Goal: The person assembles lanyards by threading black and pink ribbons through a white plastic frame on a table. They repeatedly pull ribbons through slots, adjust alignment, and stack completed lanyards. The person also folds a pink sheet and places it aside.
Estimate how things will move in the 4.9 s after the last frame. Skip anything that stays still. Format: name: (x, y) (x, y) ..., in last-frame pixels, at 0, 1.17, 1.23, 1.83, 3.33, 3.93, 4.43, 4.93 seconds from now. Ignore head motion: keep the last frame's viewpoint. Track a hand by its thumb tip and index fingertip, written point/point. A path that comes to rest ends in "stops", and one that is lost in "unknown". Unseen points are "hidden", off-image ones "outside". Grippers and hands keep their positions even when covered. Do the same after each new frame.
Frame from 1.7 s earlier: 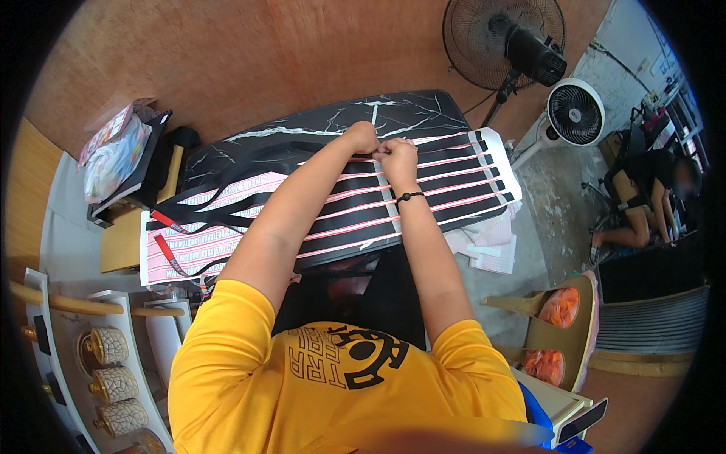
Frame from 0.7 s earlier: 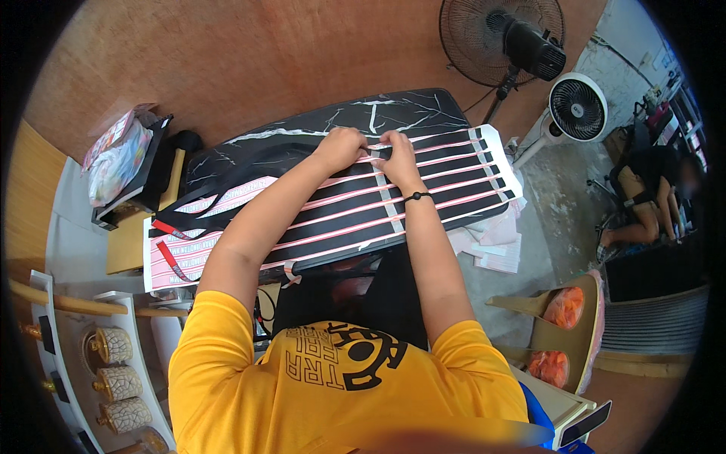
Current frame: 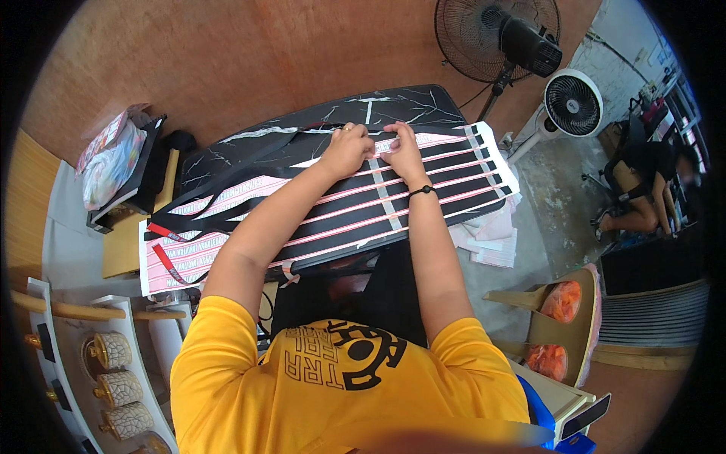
bunch of black and red lanyard ribbons: (338, 201) (338, 201) (338, 201) (338, 201) (338, 201) (338, 201) (338, 201) (306, 202)
long pink printed paper sheet: (329, 207) (329, 207) (329, 207) (329, 207) (329, 207) (329, 207) (329, 207) (307, 210)
strip of pale tape: (382, 191) (361, 214) (361, 216) (360, 215) (350, 263) (360, 284) (340, 254) (340, 254)
left hand: (369, 156)/(372, 151) (337, 187)/(334, 187) (339, 190)/(336, 190) (337, 202)/(334, 202) (339, 298)/(335, 299) (356, 335)/(353, 332) (344, 311)/(357, 298) unknown
right hand: (383, 157)/(385, 129) (357, 178)/(355, 168) (358, 179)/(356, 169) (361, 171)/(366, 168) (381, 191)/(383, 189) (381, 206)/(386, 203) (379, 210)/(381, 202) (376, 251)/(371, 219)

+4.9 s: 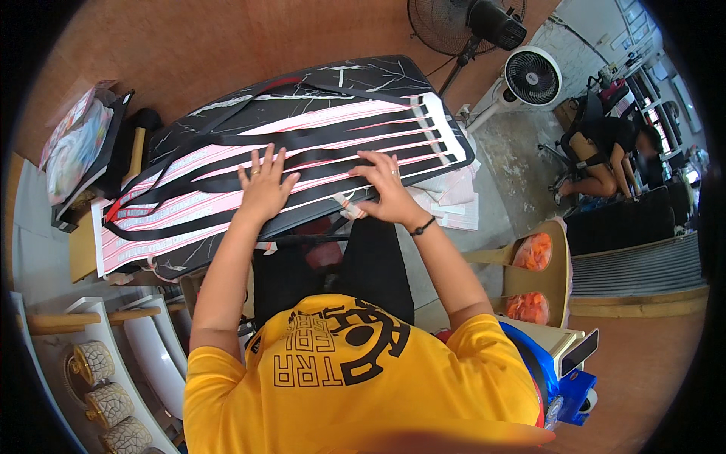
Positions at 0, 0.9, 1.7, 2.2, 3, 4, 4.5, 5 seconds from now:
bunch of black and red lanyard ribbons: (284, 165) (255, 162) (255, 162) (267, 161) (277, 158) (279, 154) (278, 158) (274, 163)
strip of pale tape: (429, 131) hidden (394, 101) (394, 105) (397, 109) (399, 115) (396, 105) (395, 105)
right hand: (357, 207)/(352, 175) (383, 104)/(396, 105) (387, 106)/(389, 104) (385, 108)/(389, 107) (386, 106)/(390, 106) (390, 116)/(388, 109) (388, 106)/(391, 103) (392, 106)/(391, 103)

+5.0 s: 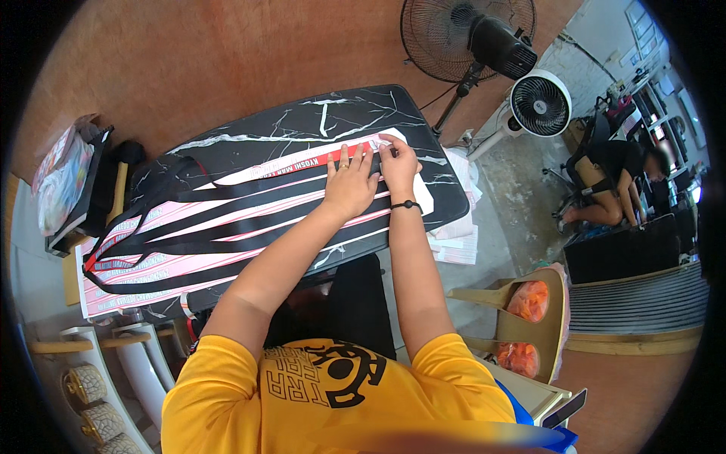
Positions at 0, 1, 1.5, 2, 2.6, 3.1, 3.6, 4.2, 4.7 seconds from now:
bunch of black and red lanyard ribbons: (252, 210) (252, 210) (252, 210) (252, 210) (252, 210) (252, 210) (253, 223) (246, 225) (247, 219)
long pink printed paper sheet: (254, 218) (254, 218) (254, 218) (254, 218) (254, 218) (254, 218) (257, 235) (248, 250) (295, 269)
strip of pale tape: (380, 151) (397, 181) (410, 194) (431, 213) (460, 240) (451, 234) (459, 239) (468, 246) (478, 224)
right hand: (381, 146)/(380, 142) (411, 175)/(412, 173) (444, 199)/(441, 197) (467, 226)/(465, 221) (492, 258)/(492, 253) (482, 253)/(482, 248) (493, 249)/(495, 249) (471, 245)/(478, 238) (486, 233)/(525, 226)

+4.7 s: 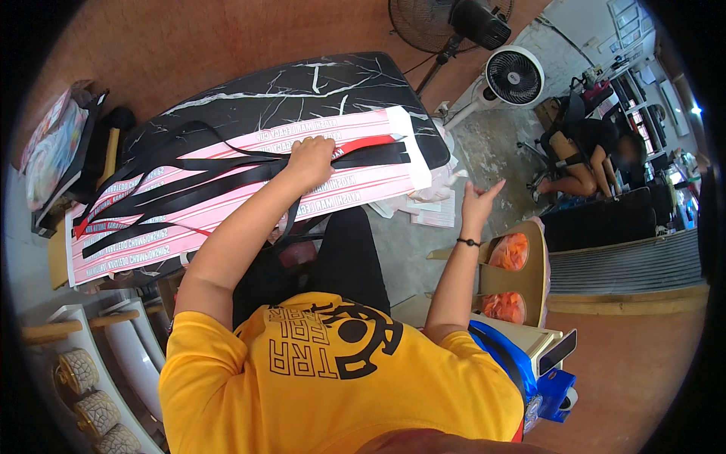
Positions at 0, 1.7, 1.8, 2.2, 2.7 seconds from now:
bunch of black and red lanyard ribbons: (240, 173) outside (441, 49) (548, 389) (496, 409)
left hand: (329, 171)/(329, 150) (90, 81)/(95, 57) (147, 65)/(160, 40) (468, 269)/(500, 275) (434, 343)/(472, 344)

